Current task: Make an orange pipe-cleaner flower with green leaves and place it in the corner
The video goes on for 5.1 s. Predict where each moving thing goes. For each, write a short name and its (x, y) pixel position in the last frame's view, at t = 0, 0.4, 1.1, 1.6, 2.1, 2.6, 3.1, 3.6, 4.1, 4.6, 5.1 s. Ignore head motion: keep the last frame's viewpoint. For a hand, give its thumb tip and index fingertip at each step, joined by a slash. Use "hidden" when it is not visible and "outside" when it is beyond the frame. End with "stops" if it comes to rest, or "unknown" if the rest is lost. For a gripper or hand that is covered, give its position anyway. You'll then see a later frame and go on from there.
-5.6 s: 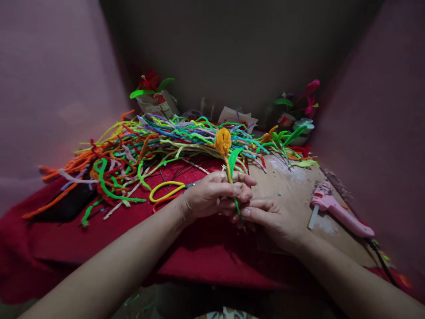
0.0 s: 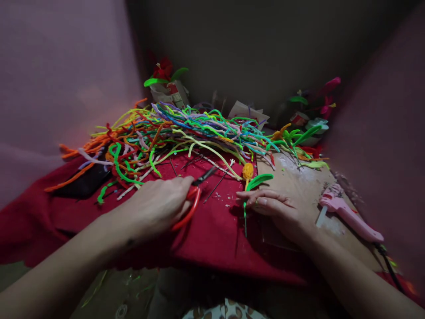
orange pipe-cleaner flower bud with green leaf: (248, 183) (248, 183) (248, 183) (248, 183) (248, 183) (248, 183) (248, 183) (248, 183) (250, 184) (264, 166) (263, 159)
yellow-green tape roll with white core: hidden hidden (263, 211) (267, 212) (270, 212) (274, 213) (277, 216) (277, 226) hidden hidden hidden
right hand: (256, 201)/(249, 203) (258, 203)/(251, 205) (262, 206)/(252, 207) (262, 215)/(251, 213) (264, 220)/(248, 218) (263, 210)/(254, 197) (266, 226)/(271, 192) (275, 222)/(264, 213) (261, 209)/(263, 194) (262, 209)/(255, 227) (253, 200)/(249, 203)

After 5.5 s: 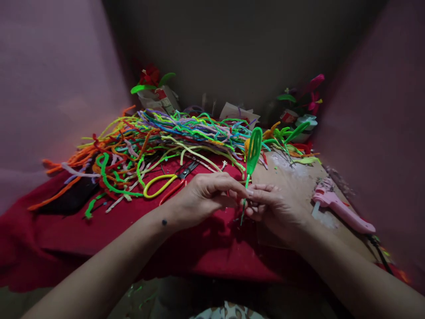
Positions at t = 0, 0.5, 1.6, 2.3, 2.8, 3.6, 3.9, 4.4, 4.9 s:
orange pipe-cleaner flower bud with green leaf: (251, 159) (260, 157) (280, 157) (250, 154) (249, 155) (257, 153) (261, 152) (263, 159) (244, 170)
left hand: (237, 202)/(248, 200) (242, 202)/(245, 205) (241, 205)/(243, 208) (254, 177)/(240, 163) (254, 181)/(261, 171) (236, 153)/(236, 127) (237, 169)/(241, 153) (246, 181)/(249, 169) (243, 183)/(245, 188)
right hand: (245, 193)/(245, 197) (245, 195)/(245, 200) (247, 195)/(247, 196) (239, 206)/(236, 210) (239, 201)/(238, 207) (244, 190)/(244, 193) (244, 188)/(243, 191) (242, 191)/(242, 200) (243, 188)/(237, 189)

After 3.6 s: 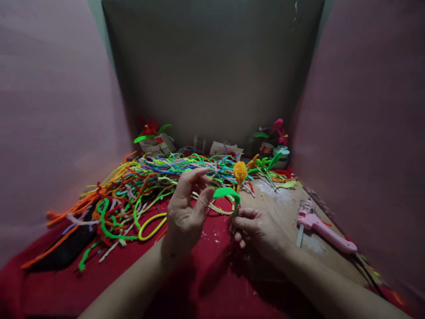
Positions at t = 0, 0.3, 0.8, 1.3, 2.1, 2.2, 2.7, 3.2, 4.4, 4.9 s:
orange pipe-cleaner flower bud with green leaf: (238, 187) (240, 186) (242, 192) (229, 203) (221, 197) (222, 196) (206, 183) (203, 182) (210, 175) (214, 179)
bunch of green and orange pipe-cleaner flower stems: (266, 166) (266, 166) (266, 166) (266, 166) (266, 166) (266, 166) (264, 166) (269, 159) (234, 179) (230, 183)
left hand: (215, 193)/(212, 175) (222, 203)/(223, 189) (230, 213)/(232, 202) (229, 215)/(232, 220) (221, 210)/(225, 215) (223, 209)/(227, 216) (217, 198)/(217, 209) (216, 203)/(218, 203) (218, 203)/(216, 213) (219, 206)/(220, 210)
right hand: (231, 221)/(232, 225) (231, 220)/(231, 223) (227, 223)/(229, 232) (228, 221)/(224, 222) (231, 237)/(223, 243) (229, 242)/(223, 247) (265, 181)/(268, 183) (274, 173)/(275, 175) (223, 206)/(225, 213) (220, 211)/(218, 218)

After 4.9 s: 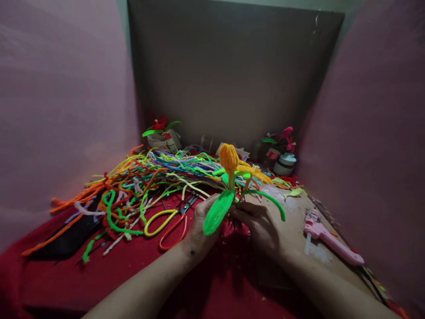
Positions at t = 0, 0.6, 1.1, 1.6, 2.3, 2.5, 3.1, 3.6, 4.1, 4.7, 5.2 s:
orange pipe-cleaner flower bud with green leaf: (229, 179) (231, 180) (232, 178) (232, 175) (230, 174) (226, 174) (243, 179) (254, 183) (239, 172) (254, 179) (246, 176)
bunch of green and orange pipe-cleaner flower stems: (250, 184) (250, 187) (251, 186) (252, 185) (252, 185) (249, 185) (250, 187) (247, 183) (247, 188) (246, 188) (242, 189)
left hand: (233, 207)/(234, 211) (238, 207)/(233, 208) (242, 211)/(236, 215) (240, 206)/(229, 219) (235, 204)/(229, 214) (229, 204)/(229, 205) (240, 211)/(244, 215) (243, 216)/(246, 221) (237, 203)/(238, 207) (236, 204)/(238, 207) (235, 204)/(236, 210)
right hand: (233, 211)/(231, 219) (231, 217)/(229, 223) (234, 219)/(235, 229) (234, 214)/(236, 224) (230, 217)/(228, 224) (230, 215)/(229, 223) (232, 219)/(232, 228) (233, 212)/(230, 220) (229, 219)/(229, 228) (227, 220)/(227, 233) (229, 220)/(228, 232)

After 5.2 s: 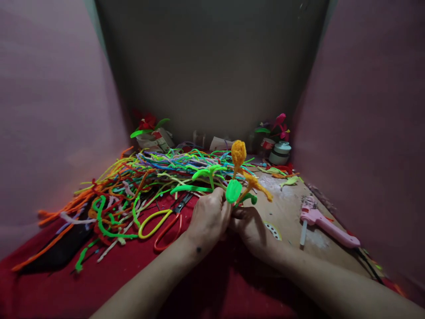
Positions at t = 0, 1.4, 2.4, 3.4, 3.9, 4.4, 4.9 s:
orange pipe-cleaner flower bud with green leaf: (236, 170) (247, 173) (241, 172) (228, 166) (208, 155) (201, 157) (200, 158)
yellow-green tape roll with white core: (273, 232) hidden hidden hidden (262, 237) (258, 223) (236, 211)
bunch of green and orange pipe-cleaner flower stems: (229, 184) (232, 183) (229, 183) (225, 182) (211, 173) stops
left hand: (227, 200)/(229, 206) (232, 210)/(226, 216) (235, 211)/(226, 221) (235, 211)/(232, 222) (221, 197)/(224, 201) stops
right hand: (221, 216)/(220, 229) (220, 217)/(223, 228) (223, 215)/(226, 227) (222, 216)/(221, 228) (265, 237)/(252, 219) (261, 233)/(255, 196) (243, 222)/(239, 186)

